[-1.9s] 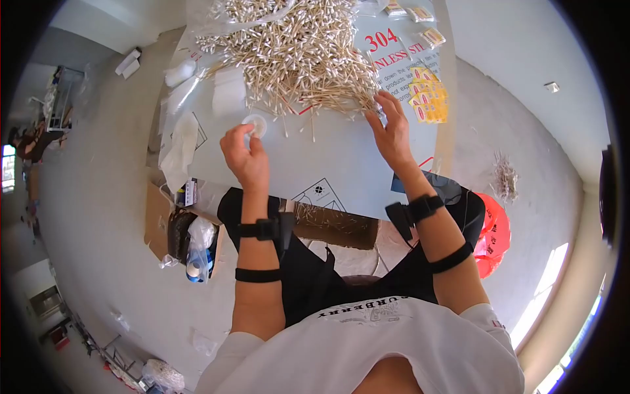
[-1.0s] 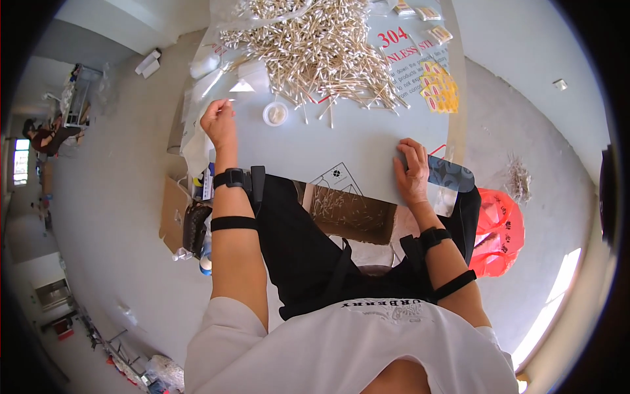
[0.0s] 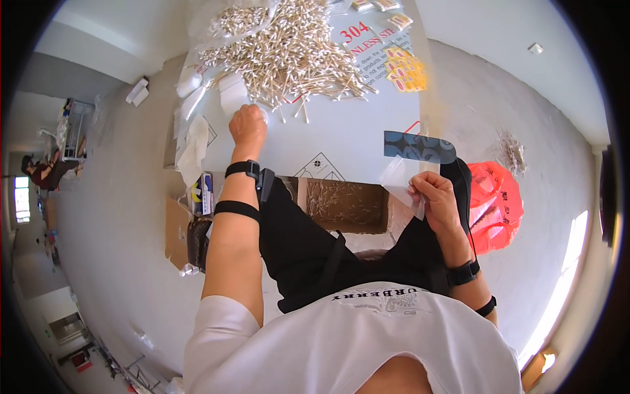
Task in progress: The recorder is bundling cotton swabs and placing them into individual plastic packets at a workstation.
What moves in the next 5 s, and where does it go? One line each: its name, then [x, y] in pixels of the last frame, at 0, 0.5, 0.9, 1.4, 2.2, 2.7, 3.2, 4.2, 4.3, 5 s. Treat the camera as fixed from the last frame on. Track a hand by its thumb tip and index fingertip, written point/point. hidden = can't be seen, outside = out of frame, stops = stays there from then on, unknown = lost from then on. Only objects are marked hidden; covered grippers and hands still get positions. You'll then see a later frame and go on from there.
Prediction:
small clear plastic packet: [402, 182] [414, 185] [414, 183] [412, 183] [464, 142] [452, 147] [449, 151] stops
left hand: [259, 114]/[254, 116] [397, 159]/[389, 165] [403, 181]/[395, 184] [412, 178]/[402, 182] [451, 140]/[457, 137] [439, 139]/[447, 136] [439, 136]/[437, 136] [319, 110]/[307, 99] [310, 110]/[297, 102] [351, 144]/[358, 138]
right hand: [415, 177]/[411, 182] [431, 179]/[427, 186] [428, 181]/[430, 183] [414, 179]/[414, 185] [458, 153]/[451, 153] [446, 153]/[441, 155] [431, 158]/[428, 163] [426, 156]/[431, 163] [420, 151]/[425, 158] [364, 111]/[365, 109]

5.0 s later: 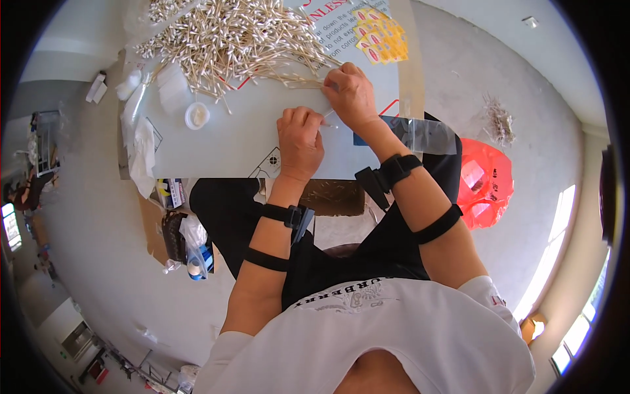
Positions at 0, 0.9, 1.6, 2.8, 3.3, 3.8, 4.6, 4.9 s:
bundle of wooden cotton swabs: hidden [316, 125] [332, 120] [335, 126] [336, 124] [331, 136] [339, 134] [339, 134]
left hand: [313, 130]/[321, 122] [269, 84]/[270, 75] [318, 131]/[318, 113] [295, 112]/[288, 105] [291, 128]/[288, 130] [258, 102]/[262, 85] [290, 100]/[295, 90] [306, 100]/[311, 92]
right hand: [328, 87]/[329, 85] [331, 103]/[332, 100] [342, 109]/[343, 106] [346, 119]/[349, 109] [343, 125]/[344, 118] [339, 137]/[341, 133] [342, 106]/[341, 94] [346, 98]/[345, 90]

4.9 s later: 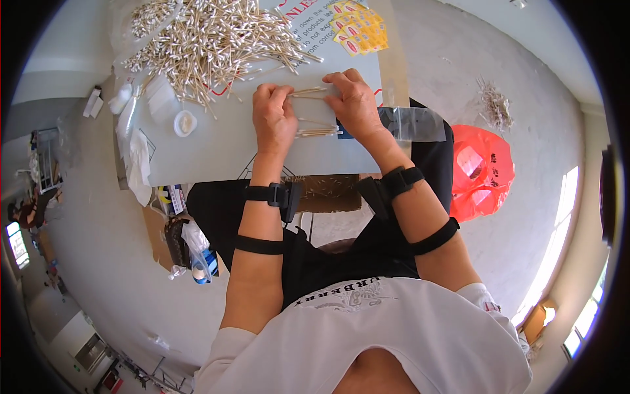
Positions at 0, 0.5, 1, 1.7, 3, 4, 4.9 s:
bundle of wooden cotton swabs: [317, 131] [317, 131] [317, 131] [317, 131] [317, 131] [325, 117] [325, 114]
left hand: [289, 99]/[292, 90] [292, 105]/[298, 101] [294, 107]/[297, 102] [305, 113]/[308, 95] [290, 77]/[290, 63] [333, 126]/[314, 90] [289, 93]/[286, 75]
right hand: [329, 93]/[326, 85] [324, 98]/[326, 91] [341, 67]/[343, 66] [332, 100]/[331, 96] [320, 73]/[325, 73] [346, 92]/[344, 84] [345, 91]/[343, 75]

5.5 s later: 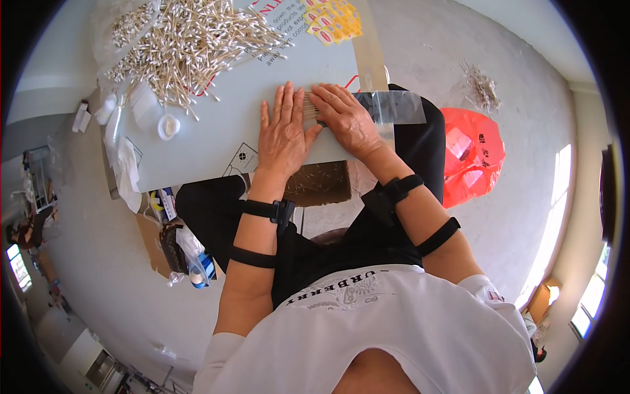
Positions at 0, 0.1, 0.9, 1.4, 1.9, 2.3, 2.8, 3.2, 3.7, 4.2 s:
small clear plastic packet: [403, 107] [403, 107] [384, 105] [383, 105] stops
bundle of wooden cotton swabs: [309, 106] [311, 106] [358, 106] [363, 105] [365, 105] [365, 104] [358, 100] stops
left hand: [317, 127]/[299, 88] [318, 127]/[300, 89] [369, 129]/[347, 90] [375, 127]/[358, 88] [374, 130]/[358, 89] [377, 130]/[361, 88] [354, 123]/[358, 113] [355, 119]/[357, 115] [351, 121]/[353, 120] [351, 114]/[353, 115]
right hand: [320, 120]/[312, 94] [323, 119]/[316, 96] [377, 107]/[382, 110] [377, 107]/[383, 109] [378, 105]/[385, 105] [376, 105]/[384, 105] stops

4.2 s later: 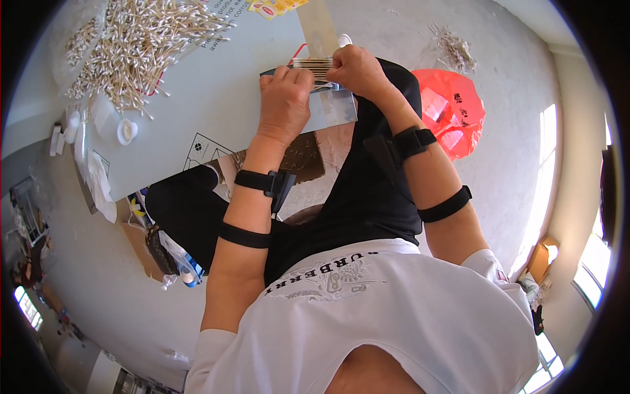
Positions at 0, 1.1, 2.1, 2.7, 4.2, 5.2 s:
small clear plastic packet: [337, 67] [338, 69] [335, 68] [353, 68] [347, 72] [352, 70]
bundle of wooden cotton swabs: [315, 71] [315, 71] [313, 69] [326, 73] [329, 74] [334, 75]
left hand: [307, 84]/[308, 85] [257, 41]/[258, 38] [310, 89]/[312, 86] [338, 88]/[311, 49] [314, 59]/[292, 40] [342, 102]/[326, 58]
right hand: [332, 71]/[339, 70] [333, 74]/[338, 74] [330, 72]/[337, 73] [345, 65]/[349, 69] [345, 54]/[339, 69] [345, 65]/[341, 72]

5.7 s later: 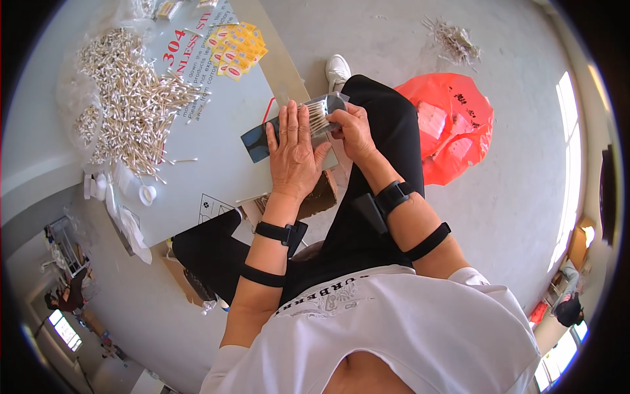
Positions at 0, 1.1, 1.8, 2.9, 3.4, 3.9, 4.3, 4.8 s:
left hand: [327, 143]/[301, 105] [327, 145]/[316, 107] [288, 126]/[287, 120] [294, 114]/[294, 117] [290, 117]/[294, 117] [293, 120]/[292, 107] [330, 135]/[296, 99] [278, 120]/[260, 98]
right hand: [328, 113]/[326, 115] [324, 114]/[321, 117] [324, 115]/[323, 115] [322, 114]/[321, 114] [319, 107]/[319, 113] [320, 102]/[319, 109] [325, 98]/[321, 113] [324, 99]/[321, 117]

